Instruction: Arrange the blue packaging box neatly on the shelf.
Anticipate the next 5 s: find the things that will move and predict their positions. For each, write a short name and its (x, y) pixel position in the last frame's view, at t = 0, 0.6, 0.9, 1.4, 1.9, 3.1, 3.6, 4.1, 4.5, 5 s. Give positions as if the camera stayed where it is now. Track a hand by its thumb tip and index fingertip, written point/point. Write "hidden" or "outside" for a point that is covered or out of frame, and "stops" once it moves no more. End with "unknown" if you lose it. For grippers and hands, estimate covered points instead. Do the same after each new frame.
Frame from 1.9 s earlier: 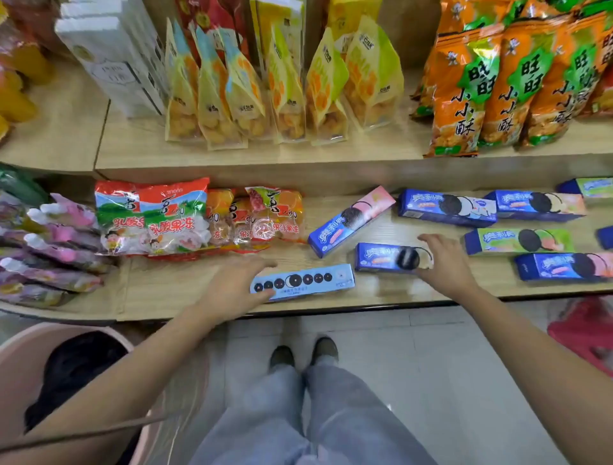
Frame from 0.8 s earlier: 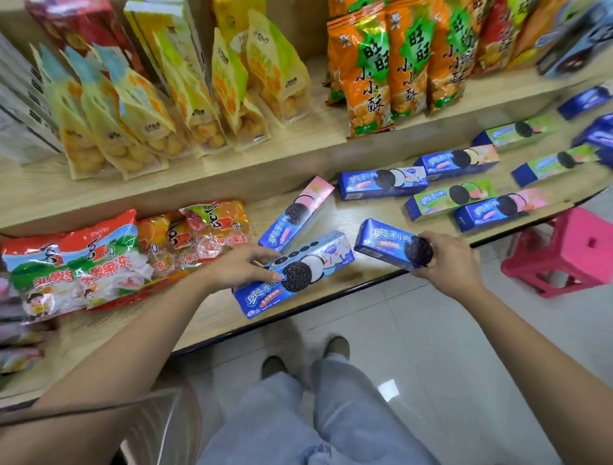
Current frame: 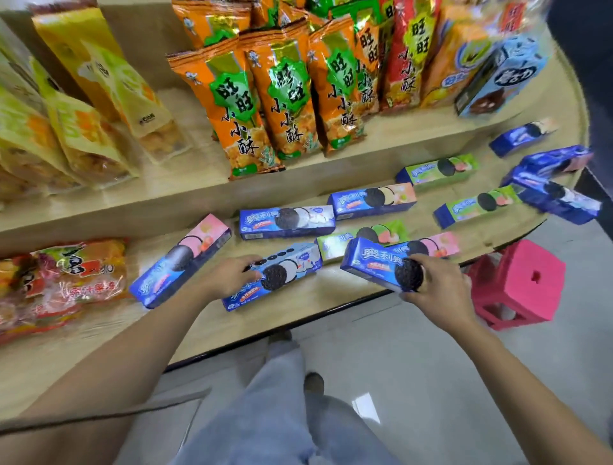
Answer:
blue and white Oreo box: (273, 275) (273, 252) (276, 254) (284, 246) (288, 211) (275, 200) stops
blue and peach Oreo box: (393, 268) (386, 199) (381, 189) (379, 187) (384, 185) (384, 185) (384, 185) (385, 187) (371, 179) (369, 177)
blue and peach Oreo box: (373, 200) (373, 200) (373, 200) (373, 200) (373, 200) (373, 200) (373, 200) (390, 200) (375, 193) (371, 192)
left hand: (260, 272)/(261, 257) (264, 277)/(265, 243) (262, 272)/(267, 242) (271, 264)/(273, 233) (279, 225)/(283, 195) (254, 223)/(242, 213) (293, 229)/(283, 215) (369, 197)/(348, 209) (353, 193)/(348, 204) (348, 205)/(337, 210)
right hand: (399, 292)/(407, 255) (395, 221)/(397, 189) (393, 206)/(385, 176) (388, 206)/(380, 176) (352, 214)/(352, 203) (309, 198)/(311, 202) (389, 186)/(386, 181) (421, 187)/(422, 191) (403, 177)/(410, 183) (408, 179)/(406, 187)

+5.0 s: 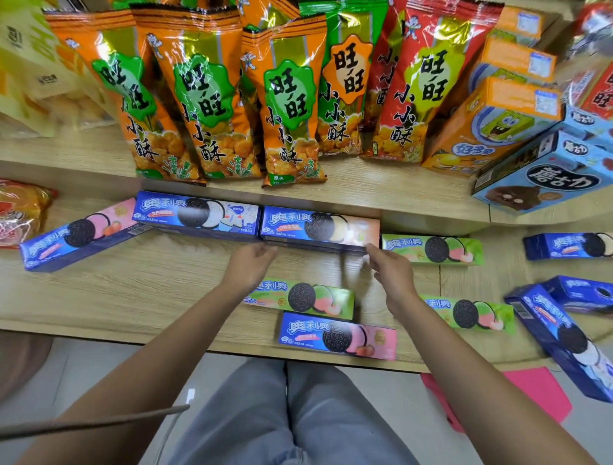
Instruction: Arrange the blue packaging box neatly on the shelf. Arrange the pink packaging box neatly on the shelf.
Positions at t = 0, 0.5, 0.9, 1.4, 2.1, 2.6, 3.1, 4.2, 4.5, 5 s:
green Oreo box: (300, 297) (302, 297) (301, 293) (357, 284) (392, 300) (453, 245) (447, 232) stops
blue and pink Oreo box: (337, 337) (337, 337) (337, 337) (337, 337) (337, 337) (337, 337) (337, 337) (337, 337) (337, 337) (325, 334)
green Oreo box: (463, 314) (455, 312) (458, 309) (476, 250) (439, 244) (446, 250) (455, 257) stops
left hand: (276, 252)/(270, 249) (261, 313)/(286, 277) (265, 303)/(285, 274) (324, 313)/(344, 272) (370, 331)/(382, 286) (434, 260)/(449, 229) (431, 267)/(402, 248) (395, 276)/(374, 264) (303, 314)/(299, 301) (118, 378)/(119, 364)
right hand: (364, 250)/(363, 257) (447, 340)/(449, 303) (454, 330)/(455, 299) (471, 268)/(467, 231) (441, 269)/(442, 237) (522, 258)/(521, 238) (525, 248)/(519, 242) (530, 266)/(524, 261) (401, 340)/(400, 304) (312, 353)/(316, 329)

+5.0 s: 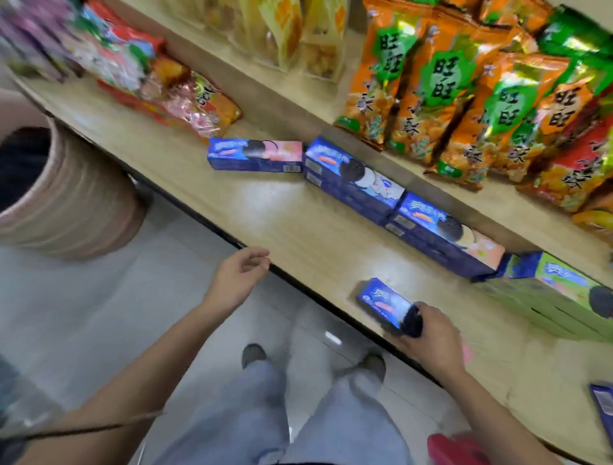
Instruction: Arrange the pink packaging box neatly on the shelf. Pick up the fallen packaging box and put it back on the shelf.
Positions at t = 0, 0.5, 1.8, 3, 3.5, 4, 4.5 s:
blue and pink Oreo box: (255, 154) (256, 154) (271, 134) (266, 140) (271, 142) stops
blue and pink Oreo box: (412, 320) (334, 215) (268, 128) (268, 120) (276, 123) stops
left hand: (263, 259)/(267, 249) (238, 173)/(242, 148) (233, 118)/(247, 98) (240, 112)/(240, 112) (248, 113)/(248, 115) (256, 116)/(253, 109) (378, 341)/(387, 349)
right hand: (394, 331)/(405, 312) (329, 234)/(337, 210) (259, 141)/(276, 114) (293, 140)/(287, 141) (300, 141)/(293, 142) (304, 184)/(299, 185) (343, 455)/(336, 452)

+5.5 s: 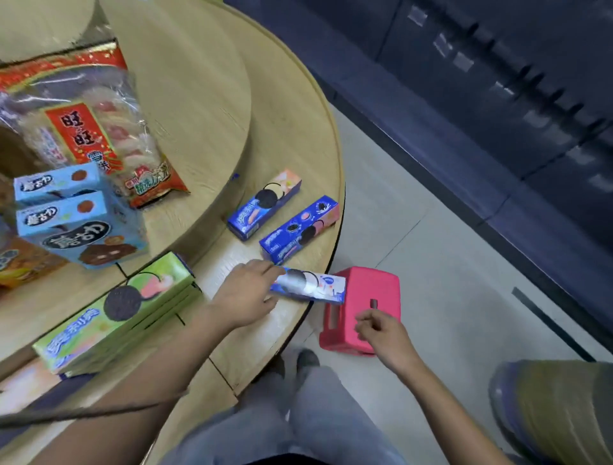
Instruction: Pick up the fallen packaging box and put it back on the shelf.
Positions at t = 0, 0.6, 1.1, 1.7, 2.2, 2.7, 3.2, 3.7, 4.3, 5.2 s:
blue and white Oreo box: (299, 284) (297, 254) (286, 254) (182, 425) outside hidden hidden hidden hidden outside
blue and pink Oreo box: (300, 229) (297, 228) (297, 227) (255, 283) outside outside outside outside outside outside
left hand: (269, 304)/(277, 278) (279, 285)/(287, 266) (281, 294)/(271, 275) (194, 425)/(166, 405) outside outside outside outside outside outside
right hand: (362, 329)/(354, 324) (326, 227)/(303, 212) (318, 230)/(297, 217) (283, 290)/(259, 270) outside outside outside outside outside outside

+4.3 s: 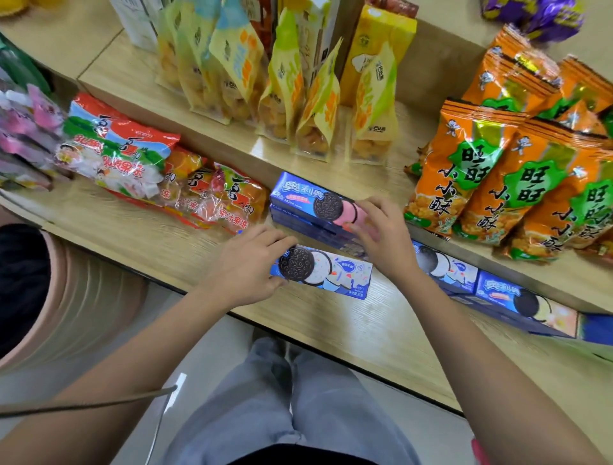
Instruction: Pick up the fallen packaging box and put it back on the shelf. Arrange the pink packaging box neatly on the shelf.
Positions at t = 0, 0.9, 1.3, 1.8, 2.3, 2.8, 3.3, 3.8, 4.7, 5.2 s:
blue and white Oreo box: (305, 266) (443, 262) (438, 255) stops
blue and peach Oreo box: outside outside outside outside outside outside outside outside outside (594, 361)
left hand: (287, 283)/(294, 241) (413, 280)/(428, 248) (411, 267)/(420, 247) (489, 349)/(490, 346) outside outside outside outside outside (556, 371)/(539, 335)
right hand: (358, 226)/(361, 208) (469, 295)/(495, 266) (462, 285)/(490, 262) (523, 395)/(520, 390) outside outside outside outside outside outside

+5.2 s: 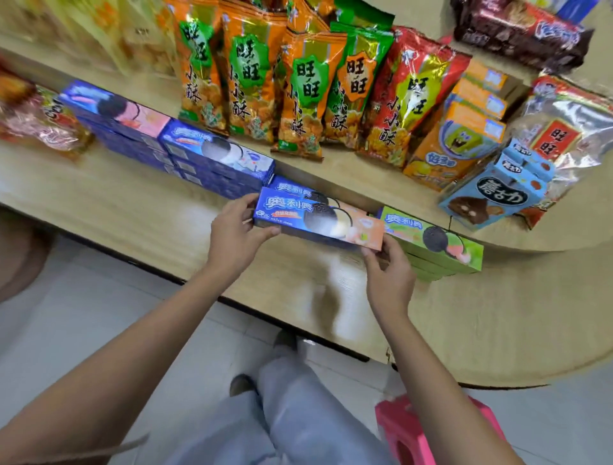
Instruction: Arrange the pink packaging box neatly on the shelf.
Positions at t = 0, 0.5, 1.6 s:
blue and peach Oreo box: (319, 220) (317, 197) (321, 184)
left hand: (282, 229)/(267, 197) (285, 204)/(268, 180) (361, 213)/(365, 204)
right hand: (365, 247)/(375, 233) (356, 236)/(363, 223) (476, 242)/(477, 238)

